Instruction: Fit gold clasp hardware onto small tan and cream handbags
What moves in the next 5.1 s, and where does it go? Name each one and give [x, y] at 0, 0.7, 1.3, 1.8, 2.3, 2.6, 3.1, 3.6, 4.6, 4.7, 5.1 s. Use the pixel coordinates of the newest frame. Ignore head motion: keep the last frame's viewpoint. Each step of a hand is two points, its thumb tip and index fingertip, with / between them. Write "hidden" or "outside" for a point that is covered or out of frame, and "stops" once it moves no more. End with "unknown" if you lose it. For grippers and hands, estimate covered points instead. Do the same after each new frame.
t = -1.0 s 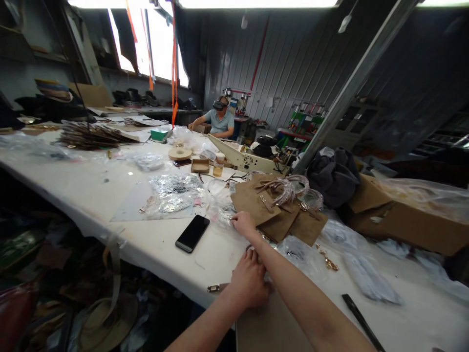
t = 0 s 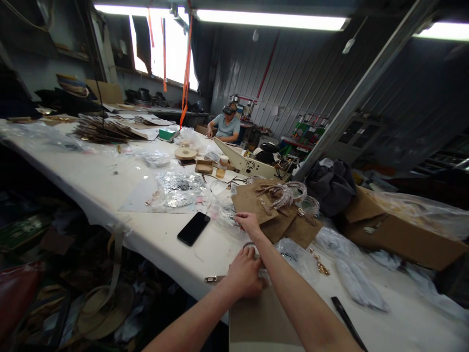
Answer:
small metal clasp plate: hidden hidden hidden hidden [240, 226] [249, 225] hidden hidden hidden hidden hidden
left hand: [268, 283]/[264, 265] [267, 284]/[263, 266] [267, 284]/[264, 266] [267, 284]/[264, 266] [268, 283]/[264, 265] [268, 283]/[267, 263] [268, 281]/[269, 263] [261, 259]/[263, 251] [240, 271]/[239, 270] stops
right hand: [232, 217]/[234, 216] [235, 218]/[235, 217] [237, 218]/[238, 218] [238, 217]/[237, 216] [238, 223]/[234, 219] [250, 223]/[247, 218] [285, 289]/[275, 281] [284, 291]/[280, 283] [250, 278]/[246, 277] [248, 280]/[245, 282] [245, 284]/[243, 280]

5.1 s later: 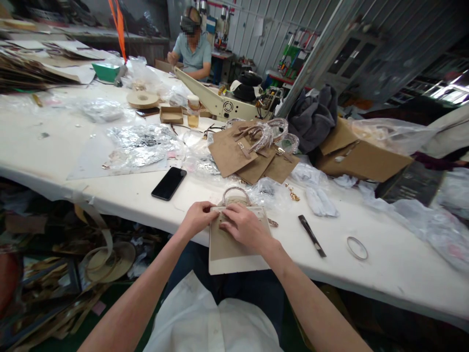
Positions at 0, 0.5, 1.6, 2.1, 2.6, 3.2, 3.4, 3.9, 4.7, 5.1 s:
left hand: [218, 212]/[219, 214] [217, 212]/[219, 215] [218, 213]/[221, 212] [219, 213]/[219, 214] [219, 212]/[220, 213] [218, 212]/[219, 213] [219, 213]/[219, 213] [219, 212]/[221, 212] [219, 204]/[214, 198] [227, 201]/[223, 194]
right hand: [222, 222]/[220, 219] [221, 219]/[218, 219] [227, 210]/[219, 209] [222, 213]/[216, 212] [221, 213]/[216, 211] [222, 218]/[216, 214] [223, 219]/[216, 214] [222, 218]/[215, 214] [259, 223]/[251, 222] [262, 225]/[254, 224]

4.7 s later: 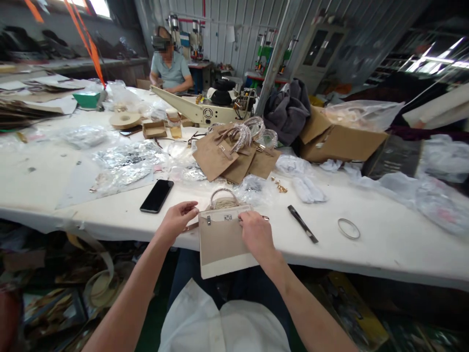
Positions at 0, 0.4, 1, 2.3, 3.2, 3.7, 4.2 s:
left hand: [202, 209]/[199, 205] [207, 205]/[205, 199] [231, 218]/[234, 210] [241, 217]/[246, 208] stops
right hand: [246, 221]/[238, 222] [248, 222]/[241, 223] [266, 208]/[263, 205] [250, 213]/[243, 214] [255, 206]/[251, 199] [249, 211]/[244, 210] [249, 218]/[244, 211]

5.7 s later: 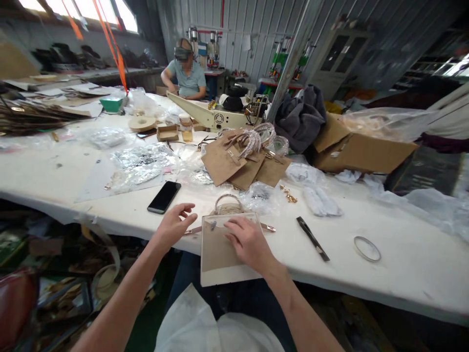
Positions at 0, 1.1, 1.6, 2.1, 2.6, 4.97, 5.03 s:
flat black metal tool: [313, 239] [313, 239] [313, 239] [313, 239] [313, 239] [331, 233] [329, 234]
left hand: [197, 213]/[195, 206] [210, 220]/[212, 214] [209, 223]/[211, 215] [210, 223]/[212, 215] [208, 226]/[213, 218] [213, 223]/[213, 215] [213, 224]/[214, 216]
right hand: [232, 233]/[224, 225] [214, 227]/[206, 222] [213, 226]/[206, 223] [213, 225]/[207, 221] [213, 227]/[203, 223] [330, 213]/[328, 220] [332, 210]/[331, 226]

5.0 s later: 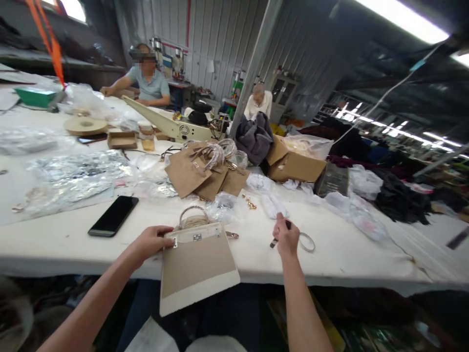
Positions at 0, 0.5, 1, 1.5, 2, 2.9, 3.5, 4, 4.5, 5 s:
flat black metal tool: [281, 235] [175, 230] [149, 235] [148, 235] [148, 238] [150, 240] [151, 225] [152, 240] [157, 239] [222, 223]
left hand: [177, 241]/[178, 231] [173, 244]/[178, 233] [172, 243]/[176, 233] [171, 243]/[176, 238] [172, 245]/[177, 236] [172, 246]/[177, 236] [172, 249]/[177, 238] [171, 249]/[177, 240] [172, 248]/[177, 240] [176, 245]/[177, 229]
right hand: [281, 215]/[282, 228] [183, 204]/[188, 225] [165, 213]/[173, 236] [167, 212]/[174, 233] [174, 205]/[182, 228] [164, 212]/[174, 233] [163, 191]/[177, 211] [168, 212]/[179, 231] [172, 213]/[180, 234] [234, 198]/[237, 220]

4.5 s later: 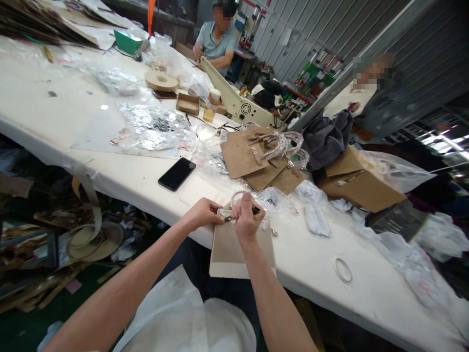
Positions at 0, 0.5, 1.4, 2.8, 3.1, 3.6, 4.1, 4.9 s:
flat black metal tool: [243, 215] [306, 224] [294, 224] [281, 214] [286, 221] [286, 223] [282, 211] [289, 224]
left hand: [226, 222]/[226, 215] [228, 220]/[226, 205] [263, 223]/[264, 214] [260, 221]/[262, 217] stops
right hand: [247, 193]/[242, 214] [319, 203]/[306, 223] [297, 208]/[289, 225] [281, 185]/[281, 205] [297, 189]/[293, 210] [290, 204]/[284, 223] [285, 181]/[285, 201] [297, 206]/[289, 225]

